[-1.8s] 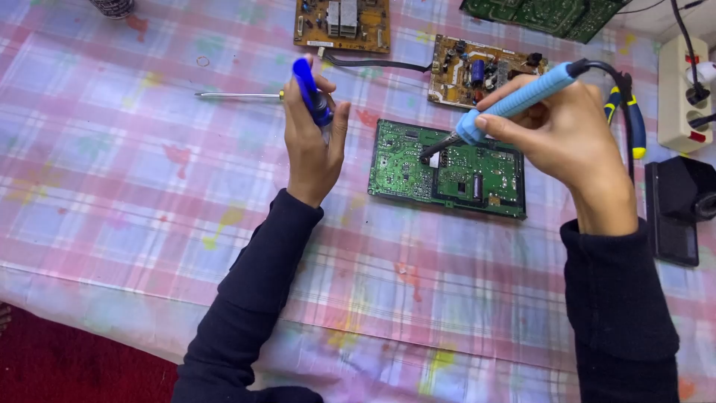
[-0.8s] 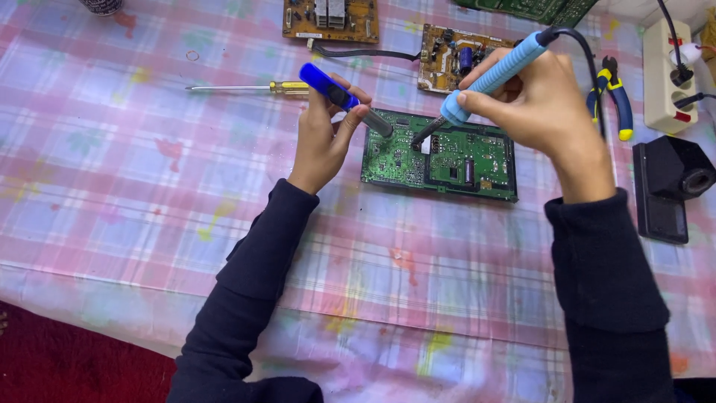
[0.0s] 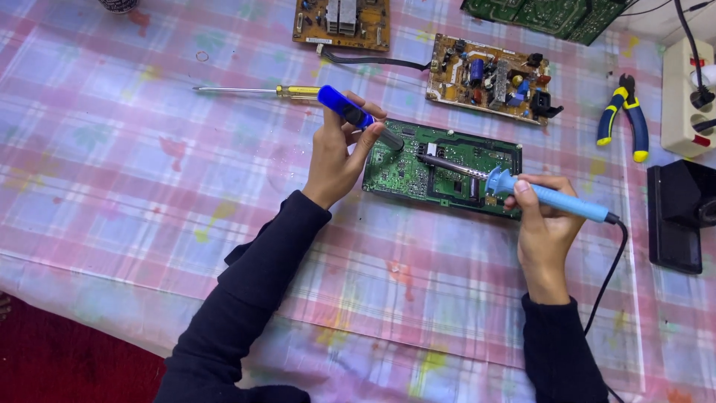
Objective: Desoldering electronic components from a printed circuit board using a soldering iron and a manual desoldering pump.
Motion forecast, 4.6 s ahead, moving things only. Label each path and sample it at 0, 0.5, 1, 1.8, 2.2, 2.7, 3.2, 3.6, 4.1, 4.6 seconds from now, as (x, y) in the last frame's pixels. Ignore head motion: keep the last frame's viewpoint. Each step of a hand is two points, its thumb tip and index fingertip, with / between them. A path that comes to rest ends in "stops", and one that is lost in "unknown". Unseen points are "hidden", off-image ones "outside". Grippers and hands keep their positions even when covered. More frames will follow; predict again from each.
light blue soldering iron: (515, 186) (513, 186) (510, 187) (500, 206) (497, 208) (479, 220) stops
left hand: (379, 125)/(362, 106) (390, 134)/(375, 114) stops
right hand: (519, 180)/(524, 181) (525, 180)/(525, 181) (522, 181)/(524, 182) (511, 198)/(509, 205) (507, 202)/(507, 207) (479, 221)/(489, 225) (468, 226)/(477, 228) (470, 226)/(476, 228) (468, 231)/(473, 232) (473, 226)/(481, 227)

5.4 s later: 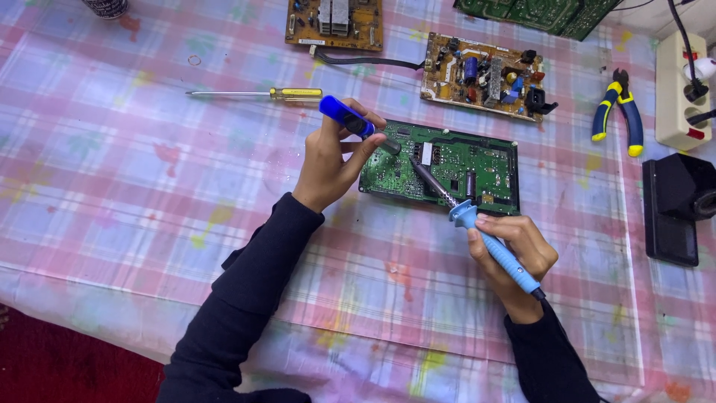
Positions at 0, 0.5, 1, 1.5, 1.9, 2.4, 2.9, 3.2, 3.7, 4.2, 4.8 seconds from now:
light blue soldering iron: (472, 223) (483, 218) (489, 213) (498, 214) (509, 212) (503, 207) (501, 206) (513, 183) (495, 102) (485, 101) (489, 105)
blue and silver desoldering pump: (362, 128) (365, 128) (365, 126) (371, 127) (432, 96) (290, 94) (304, 106) (296, 115) (285, 114) (296, 101) (287, 87)
left hand: (378, 134)/(362, 115) (378, 134)/(362, 118) (378, 132)/(361, 115) (384, 136)/(370, 116) (451, 116)/(453, 62) (305, 85)/(291, 76) (316, 110)/(323, 125) (282, 100)/(306, 132) (276, 107)/(255, 108) (312, 102)/(297, 70) (295, 78)/(277, 70)
right hand: (470, 225)/(476, 226) (487, 213)/(491, 219) (499, 211)/(499, 211) (507, 210)/(510, 211) (521, 211)/(524, 212) (512, 204)/(520, 203) (509, 203)/(517, 202) (518, 183)/(527, 179) (476, 114)/(481, 104) (464, 114)/(476, 97) (468, 118)/(479, 100)

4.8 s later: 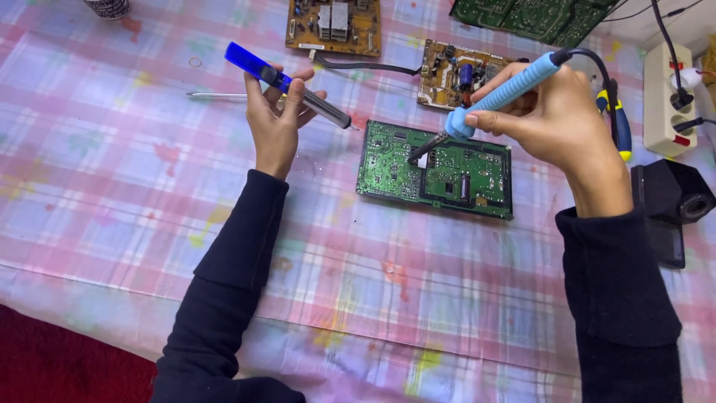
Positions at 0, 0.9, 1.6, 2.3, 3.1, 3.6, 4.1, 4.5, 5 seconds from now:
light blue soldering iron: (486, 107) (496, 115) (510, 166) (504, 171) (494, 167) stops
blue and silver desoldering pump: (290, 87) (292, 90) (295, 88) (272, 87) (198, 71) (162, 65) (292, 91) (315, 105) (313, 105)
yellow-handled screwdriver: (244, 95) (244, 95) (244, 95) (244, 95) (244, 95) (263, 91) (426, 159) (449, 182) (438, 182)
left hand: (299, 79)/(280, 71) (285, 74)/(276, 76) (290, 73)/(275, 70) (267, 68)/(256, 70) (193, 55)/(173, 52) (167, 50)/(139, 51) (294, 73)/(280, 69) (322, 92)/(302, 89) (319, 88)/(298, 83)
right hand: (465, 119)/(476, 102) (478, 124)/(490, 113) (544, 159)/(533, 164) (526, 183)/(516, 202) (393, 166)/(401, 165) (299, 114)/(300, 97) (507, 156)/(494, 150) (490, 190)/(504, 186) (467, 190)/(482, 189)

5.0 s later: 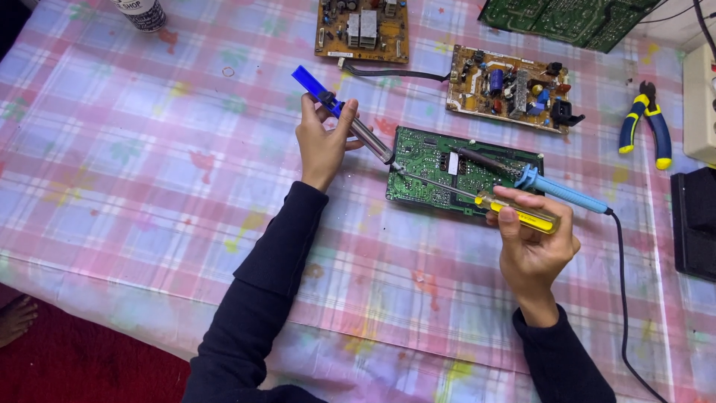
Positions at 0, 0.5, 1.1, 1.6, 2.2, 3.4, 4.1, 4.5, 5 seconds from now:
light blue soldering iron: (534, 180) (534, 180) (534, 180) (534, 180) (534, 180) (534, 180) (542, 159) (564, 179) (550, 180)
blue and silver desoldering pump: (346, 116) (341, 114) (339, 112) (325, 105) (326, 104) (344, 110) (377, 126) (385, 132) (386, 131)
yellow-handled screwdriver: (479, 198) (477, 199) (473, 198) (474, 198) (668, 176) (621, 214) stops
left hand: (353, 100)/(331, 95) (349, 99)/(326, 93) (348, 96)/(325, 92) (335, 87)/(310, 84) (334, 88)/(313, 88) (355, 99)/(333, 93) (390, 125)/(373, 105) (402, 135)/(382, 115) (404, 135)/(384, 116)
right hand: (505, 204)/(520, 203) (502, 210)/(520, 206) (499, 207)/(515, 203) (496, 208)/(513, 204) (691, 200)/(701, 203) (586, 218)/(582, 216) (566, 162)/(572, 159) (598, 177)/(591, 181) (583, 178)/(576, 182)

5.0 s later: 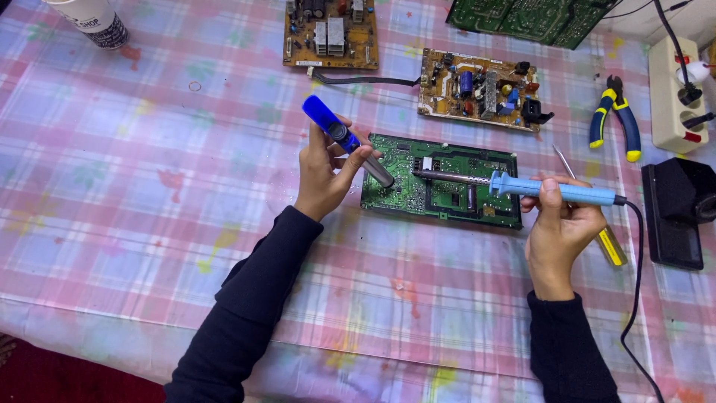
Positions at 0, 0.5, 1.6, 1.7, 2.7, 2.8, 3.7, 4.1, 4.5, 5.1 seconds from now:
light blue soldering iron: (515, 185) (509, 128) (478, 118) (478, 120) (509, 189) stops
right hand: (550, 179)/(545, 184) (529, 103)/(525, 111) (473, 110)/(481, 101) (473, 114)/(481, 105) (538, 183)/(537, 182) (526, 186)/(534, 181) (529, 186)/(536, 185) stops

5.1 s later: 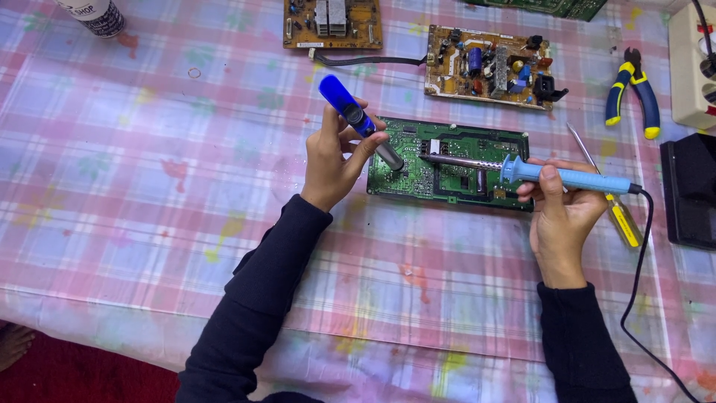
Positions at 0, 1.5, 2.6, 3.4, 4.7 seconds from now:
light blue soldering iron: (526, 171) (492, 101) (470, 85) stops
right hand: (545, 165)/(553, 167) (480, 116)/(481, 99) (453, 101)/(462, 80) (459, 103)/(461, 80) (457, 106)/(456, 88)

